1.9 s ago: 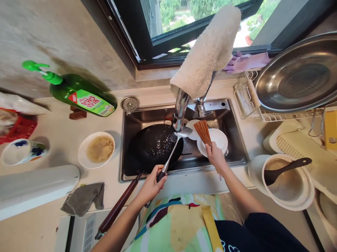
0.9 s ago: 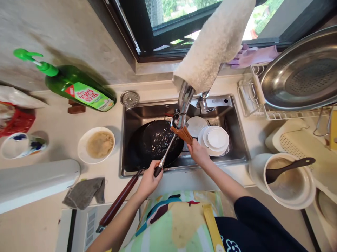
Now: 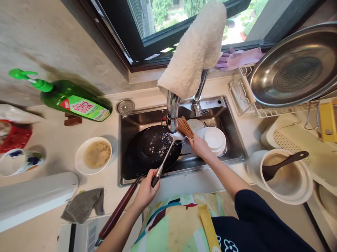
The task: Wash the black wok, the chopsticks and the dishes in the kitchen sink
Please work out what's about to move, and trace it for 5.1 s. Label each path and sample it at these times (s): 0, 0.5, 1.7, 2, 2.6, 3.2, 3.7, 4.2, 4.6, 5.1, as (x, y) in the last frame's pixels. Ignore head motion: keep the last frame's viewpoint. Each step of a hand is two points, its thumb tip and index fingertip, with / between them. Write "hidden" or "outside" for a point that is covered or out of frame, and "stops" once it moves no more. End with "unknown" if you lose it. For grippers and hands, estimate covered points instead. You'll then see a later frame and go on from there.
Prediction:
metal ladle with black handle: (165, 159) (165, 162) (165, 156) (163, 154) (161, 154) (162, 163) (163, 164) (164, 164) (165, 166) (161, 163)
bamboo pot brush: (187, 130) (192, 131) (184, 138) (182, 138) (196, 129) (188, 136) (192, 132) (192, 131) (188, 131) (178, 149)
left hand: (160, 179)/(160, 173) (157, 183)/(158, 177) (162, 177)/(161, 172) (163, 173)/(160, 169) (161, 174)/(158, 171) (155, 186)/(155, 181) (158, 185)/(157, 181) (158, 175)/(163, 177) (162, 181)/(164, 180) (160, 174)/(161, 172)
right hand: (188, 141)/(192, 140) (195, 139)/(198, 138) (184, 152)/(188, 150) (183, 152)/(187, 150) (196, 139)/(198, 139) (191, 145)/(194, 144) (195, 140)/(199, 140) (195, 141)/(198, 140) (190, 144)/(194, 143) (183, 159)/(186, 156)

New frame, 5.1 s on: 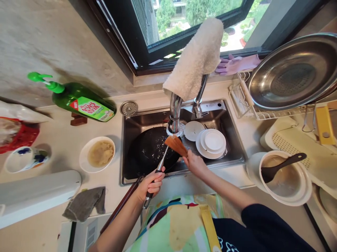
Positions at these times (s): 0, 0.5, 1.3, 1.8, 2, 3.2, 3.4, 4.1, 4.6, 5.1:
metal ladle with black handle: (162, 162) (161, 159) (163, 164) (165, 160) (169, 155) (184, 155) (198, 164) outside (276, 114) (264, 119)
bamboo pot brush: (179, 148) (183, 146) (228, 122) (233, 121) (232, 122) (237, 123) stops
left hand: (161, 173)/(161, 170) (159, 173)/(160, 171) (162, 172)/(165, 172) (165, 166)/(169, 167) (169, 159)/(172, 159) (185, 155)/(189, 157) (199, 164)/(207, 170) (176, 181)/(179, 178) (177, 172)/(177, 167) (207, 170)/(207, 167)
right hand: (183, 158)/(186, 156) (187, 158)/(190, 157) (236, 125)/(235, 124) (244, 123)/(242, 123) (244, 124)/(244, 123) (199, 142)/(194, 136) (199, 168)/(191, 158) outside (278, 107)/(280, 112) (244, 127)/(249, 127)

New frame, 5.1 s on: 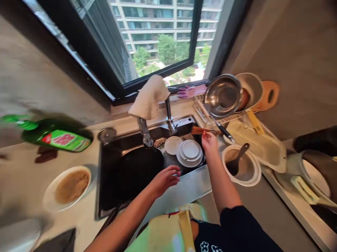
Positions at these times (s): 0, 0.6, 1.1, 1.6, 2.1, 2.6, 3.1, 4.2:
black wok with red handle: (136, 170) (136, 172) (135, 168) (140, 163) (134, 169) (141, 168) (144, 165) (139, 163)
left hand: (179, 171)/(179, 169) (113, 235)/(105, 235) (96, 227)/(95, 223) (82, 241)/(92, 229) (85, 245)/(95, 228) (98, 229)/(107, 217) (106, 219)/(110, 208) (144, 166)/(145, 162)
right hand: (205, 132)/(208, 132) (159, 176)/(159, 176) (164, 165)/(166, 166) (175, 155)/(178, 154) (179, 150)/(180, 150) (177, 132)/(174, 125) (180, 133)/(176, 129) (161, 158)/(160, 157)

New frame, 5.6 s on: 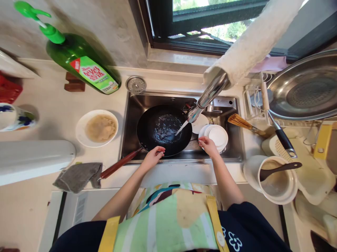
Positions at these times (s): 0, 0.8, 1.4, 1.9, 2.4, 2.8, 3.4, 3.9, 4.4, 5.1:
bamboo pot brush: (245, 125) (245, 125) (245, 125) (245, 125) (229, 126) (181, 136) (162, 125) (163, 142) (168, 122) (170, 141)
left hand: (164, 153)/(165, 150) (165, 153)/(166, 151) (206, 133)/(211, 125) (214, 122)/(221, 115) (172, 145)/(176, 142) (138, 154)/(137, 152) (135, 156)/(137, 155) (136, 156)/(134, 156) (134, 156)/(133, 156) (133, 156)/(132, 157)
right hand: (199, 141)/(198, 140) (208, 126)/(206, 125) (219, 119)/(214, 117) (233, 119)/(229, 113) (235, 129)/(235, 126) (185, 141)/(185, 135) (169, 135)/(170, 128) (168, 143)/(168, 139) (170, 133)/(172, 128) (171, 142)/(172, 141)

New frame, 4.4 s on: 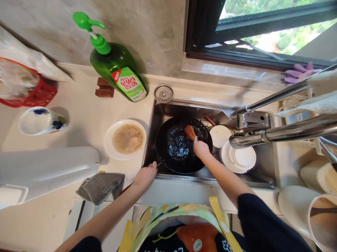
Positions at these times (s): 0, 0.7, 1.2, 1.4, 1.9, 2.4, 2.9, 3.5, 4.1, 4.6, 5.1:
bamboo pot brush: (192, 134) (193, 156) (180, 150) (201, 147) (182, 143) (192, 158) (191, 163) (189, 170) (188, 165) (188, 169) (199, 160)
right hand: (194, 147)/(195, 140) (195, 157)/(195, 155) (195, 155)/(194, 147) (200, 157)/(200, 153) (190, 154)/(190, 147) (201, 162)/(201, 154) (196, 172)/(194, 169) (199, 179)/(195, 171) (198, 173)/(196, 166) (203, 176)/(198, 166) (206, 167)/(205, 160)

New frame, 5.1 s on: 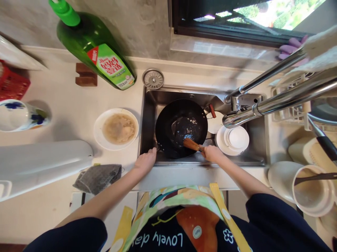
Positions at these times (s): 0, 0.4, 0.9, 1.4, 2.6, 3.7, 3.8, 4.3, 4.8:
bamboo pot brush: (194, 146) (175, 147) (190, 149) (195, 123) (188, 148) (176, 140) (190, 131) (183, 124) (180, 147)
right hand: (201, 151)/(200, 145) (185, 156)/(184, 149) (196, 153)/(195, 150) (198, 136)/(200, 129) (196, 148)/(194, 144) (183, 143)/(181, 137) (192, 137)/(192, 133) (188, 136)/(189, 131) (190, 148)/(188, 145)

